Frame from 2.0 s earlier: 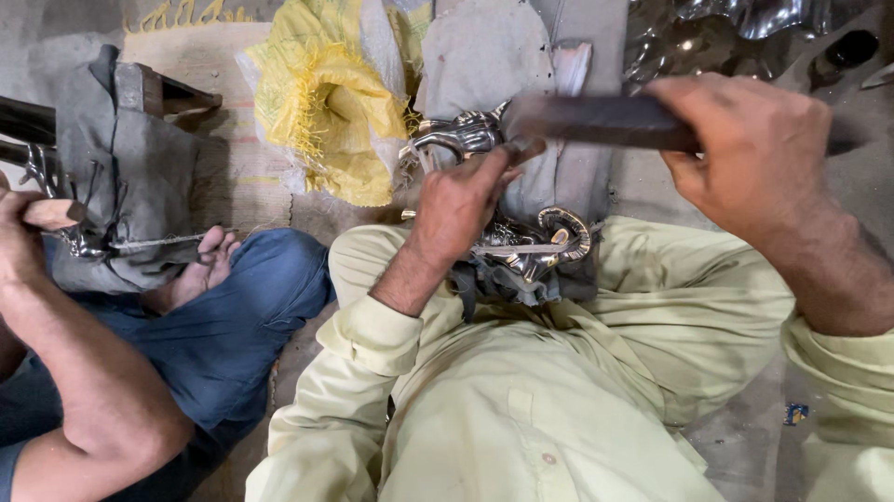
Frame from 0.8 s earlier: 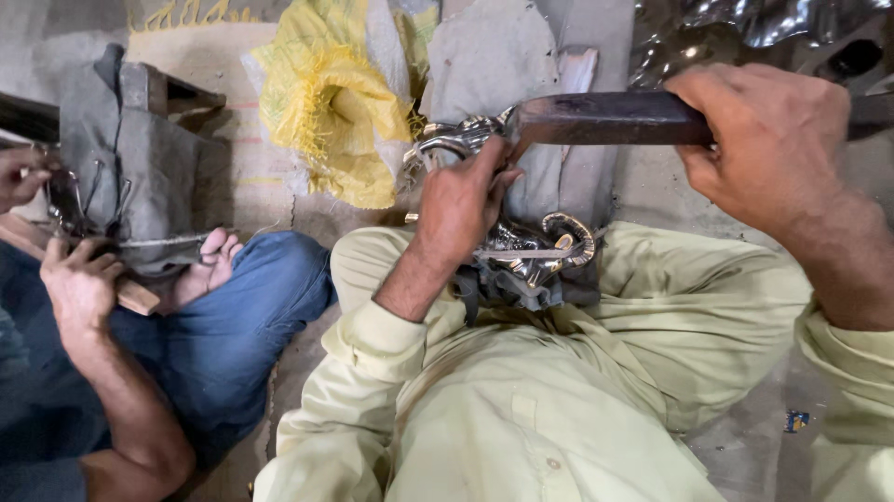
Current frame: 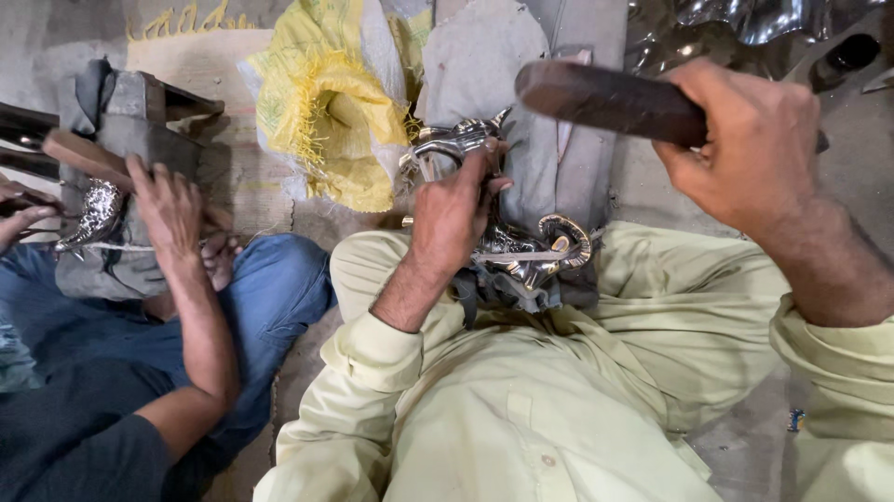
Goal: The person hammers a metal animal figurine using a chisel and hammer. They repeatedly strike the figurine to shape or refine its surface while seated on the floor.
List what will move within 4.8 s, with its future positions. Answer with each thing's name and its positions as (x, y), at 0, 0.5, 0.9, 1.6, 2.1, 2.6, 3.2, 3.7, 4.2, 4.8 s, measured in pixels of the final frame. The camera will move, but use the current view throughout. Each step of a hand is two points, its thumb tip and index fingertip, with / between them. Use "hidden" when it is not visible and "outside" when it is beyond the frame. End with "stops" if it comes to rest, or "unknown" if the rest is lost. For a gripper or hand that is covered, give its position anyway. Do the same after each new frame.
dark wooden mallet bar: (664, 112) (684, 115) (709, 81) (684, 122) (675, 133) (693, 90) (718, 90) (673, 123) (680, 130) (696, 126)
small brown-handled chisel: (493, 156) (532, 157) (538, 142) (505, 162) (502, 163) (522, 149) (519, 147) (504, 158) (510, 163) (528, 145)
left hand: (505, 180)/(493, 144) (513, 179)/(520, 156) (523, 174)/(520, 153) (509, 185)/(510, 149) (505, 186)/(505, 152) (516, 183)/(514, 151) (517, 181)/(511, 149) (509, 184)/(498, 157) (514, 187)/(507, 158) (529, 181)/(523, 148)
right hand: (657, 128)/(672, 98) (685, 142)/(683, 100) (670, 154)/(684, 120) (679, 133)/(676, 100) (661, 138)/(666, 107) (666, 133)/(698, 98) (668, 133)/(692, 106) (664, 138)/(665, 106) (665, 139)/(667, 106) (693, 152)/(715, 125)

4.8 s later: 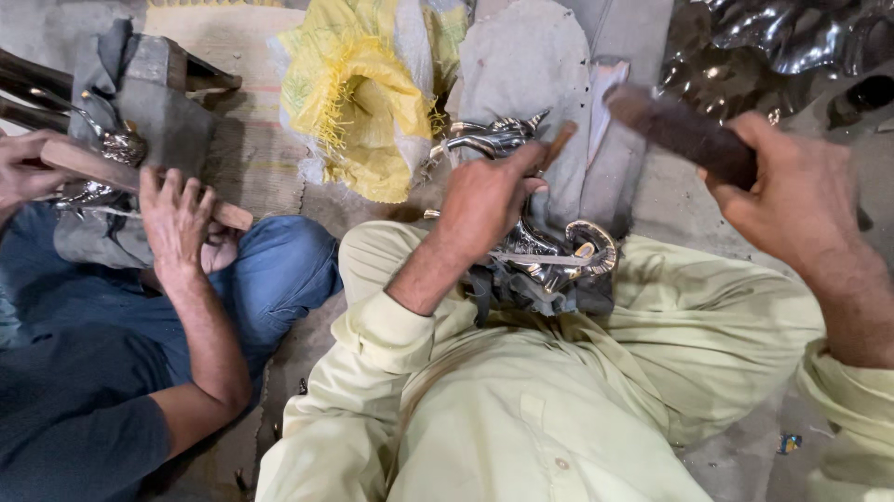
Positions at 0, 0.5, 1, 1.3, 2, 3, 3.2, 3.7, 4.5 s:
dark wooden mallet bar: (715, 148) (709, 121) (697, 105) (700, 130) (692, 225) (730, 208) (722, 213) stops
small brown-handled chisel: (550, 151) (545, 167) (534, 170) (532, 168) (563, 169) (571, 183) (566, 180) (563, 191) (560, 191)
left hand: (547, 186)/(545, 153) (540, 191)/(536, 165) (537, 193)/(527, 172) (528, 196)/(524, 169) (551, 201)/(558, 161) (554, 209)/(562, 178) (552, 207)/(555, 176) (544, 213)/(557, 180) (532, 210)/(552, 183)
right hand: (710, 173)/(734, 148) (704, 153)/(708, 117) (692, 147)/(690, 110) (698, 157)/(696, 113) (661, 248)/(682, 219) (719, 219)/(746, 188) (718, 224)/(733, 186) (724, 221)/(742, 186) (724, 222)/(748, 194)

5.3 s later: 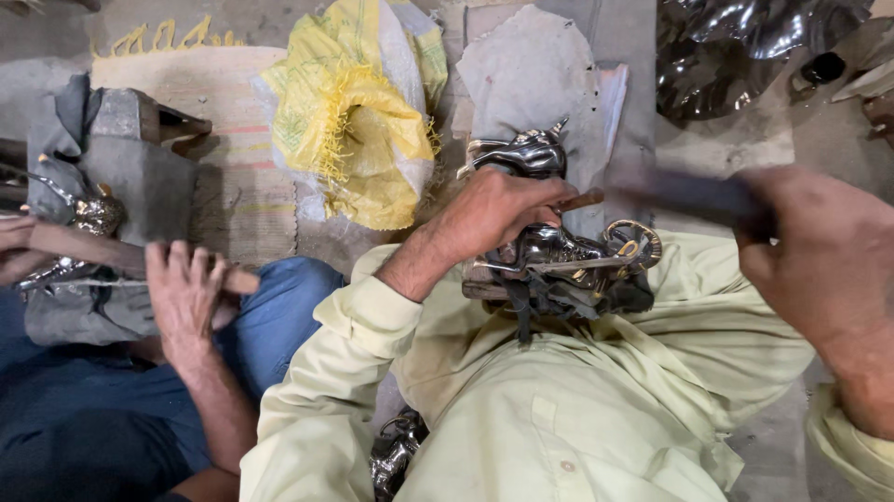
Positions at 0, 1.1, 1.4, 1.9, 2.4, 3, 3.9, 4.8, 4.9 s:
dark wooden mallet bar: (740, 204) (713, 153) (676, 117) (776, 148) (701, 138) (646, 82) (694, 146) (683, 78) (655, 42)
small brown-handled chisel: (573, 202) (541, 189) (498, 178) (564, 187) (540, 187) (491, 190) (569, 132) (537, 136) (529, 139)
left hand: (536, 218)/(568, 191) (533, 206)/(539, 182) (526, 197)/(511, 186) (531, 214)/(560, 177) (526, 204)/(534, 180) (533, 200)/(516, 192) (562, 177)/(564, 140) (548, 177)/(531, 145) (545, 176)/(524, 148)
right hand: (744, 214)/(755, 182) (719, 161)/(709, 110) (689, 125)/(655, 88) (716, 167)/(737, 128) (712, 147)/(706, 100) (641, 81)/(625, 59) (673, 188)/(684, 149) (679, 100)/(675, 55) (668, 89)/(657, 40)

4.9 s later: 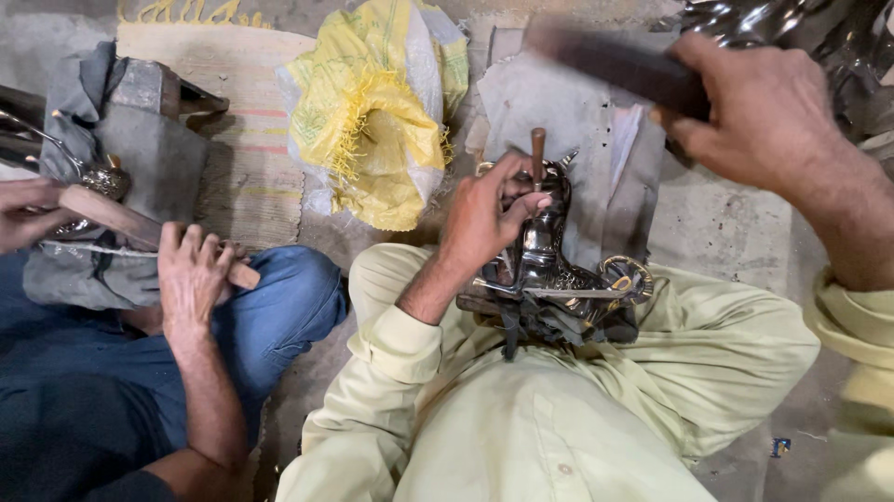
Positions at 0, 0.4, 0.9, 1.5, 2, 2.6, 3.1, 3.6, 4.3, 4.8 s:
dark wooden mallet bar: (670, 84) (683, 110) (684, 106) (700, 122) (696, 156) (686, 163) (732, 175) (712, 176) (707, 169) (739, 192)
small brown-handled chisel: (538, 160) (523, 160) (539, 157) (555, 164) (520, 149) (513, 212) (567, 191) (508, 206) (540, 196) (580, 200)
left hand: (549, 198)/(532, 168) (541, 194)/(521, 173) (549, 199)/(534, 167) (555, 200)/(547, 166) (537, 196)/(529, 171) (540, 220)/(521, 206) (558, 222)/(555, 195) (537, 217)/(519, 199) (540, 218)/(533, 188) (566, 227)/(571, 194)
right hand: (677, 130)/(672, 81) (674, 127)/(659, 83) (685, 127)/(683, 80) (688, 148)/(699, 105) (680, 202)/(697, 171) (664, 182)/(674, 141) (721, 199)/(733, 154) (711, 190)/(712, 151) (717, 180)/(713, 146) (724, 225)/(738, 190)

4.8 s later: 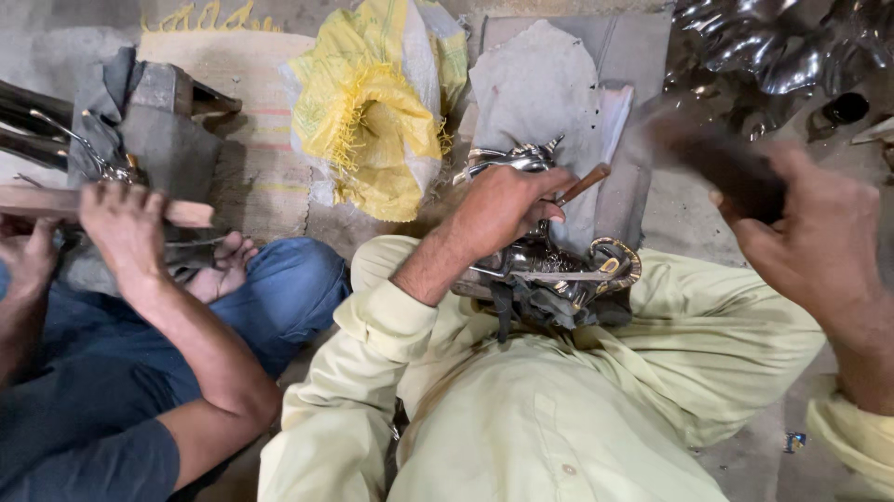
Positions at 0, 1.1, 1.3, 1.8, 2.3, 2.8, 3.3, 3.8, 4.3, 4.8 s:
dark wooden mallet bar: (740, 174) (708, 251) (698, 255) (745, 210) (703, 156) (661, 137) (672, 100) (689, 106) (707, 132) (723, 204)
small brown-handled chisel: (578, 187) (595, 211) (594, 210) (579, 194) (548, 185) (506, 205) (508, 178) (533, 159) (576, 159) (586, 169)
left hand: (565, 215)/(569, 181) (567, 226)/(588, 200) (561, 228)/(579, 202) (558, 218)/(568, 189) (546, 209)/(539, 183) (533, 204)/(512, 199) (539, 193)/(514, 182) (545, 187)/(527, 161) (566, 197)/(566, 162) (568, 205)/(582, 169)
right hand: (726, 209)/(740, 173) (705, 264)/(723, 260) (703, 277)/(716, 251) (721, 234)/(743, 212) (717, 169)/(719, 134) (667, 137)/(649, 106) (655, 110)/(655, 83) (699, 125)/(688, 78) (715, 158)/(732, 116) (709, 219)/(726, 184)

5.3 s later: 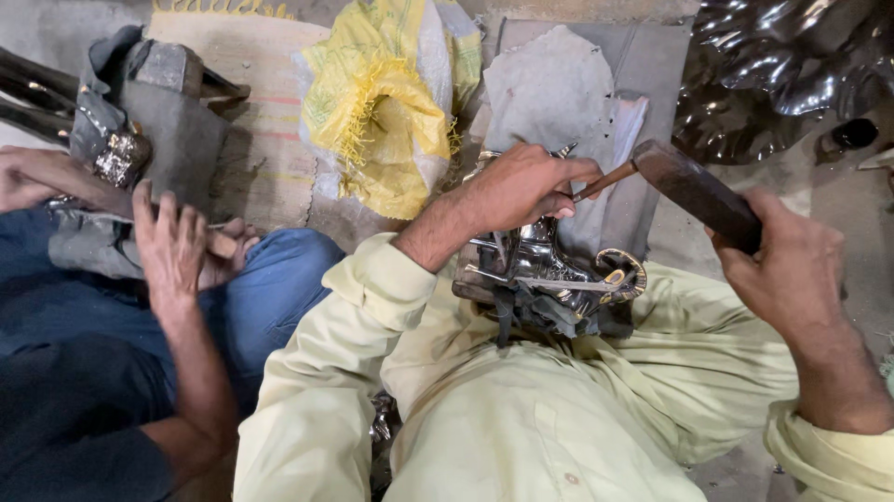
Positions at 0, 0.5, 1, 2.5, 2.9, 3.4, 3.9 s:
dark wooden mallet bar: (726, 213) (724, 164) (672, 105) (725, 191) (719, 122) (661, 127) (669, 102)
small brown-handled chisel: (599, 184) (578, 173) (533, 176) (584, 180) (565, 170) (512, 189) (511, 182)
left hand: (573, 212)/(588, 184) (566, 206)/(568, 169) (549, 200)/(528, 183) (566, 211)/(578, 176) (562, 203)/(555, 167) (544, 201)/(521, 192) (541, 203)/(521, 189)
right hand: (715, 230)/(745, 205) (722, 176)/(737, 137) (679, 114)/(665, 68) (733, 214)/(739, 174) (726, 163)/(734, 123) (674, 133)/(657, 99) (671, 123)/(663, 74)

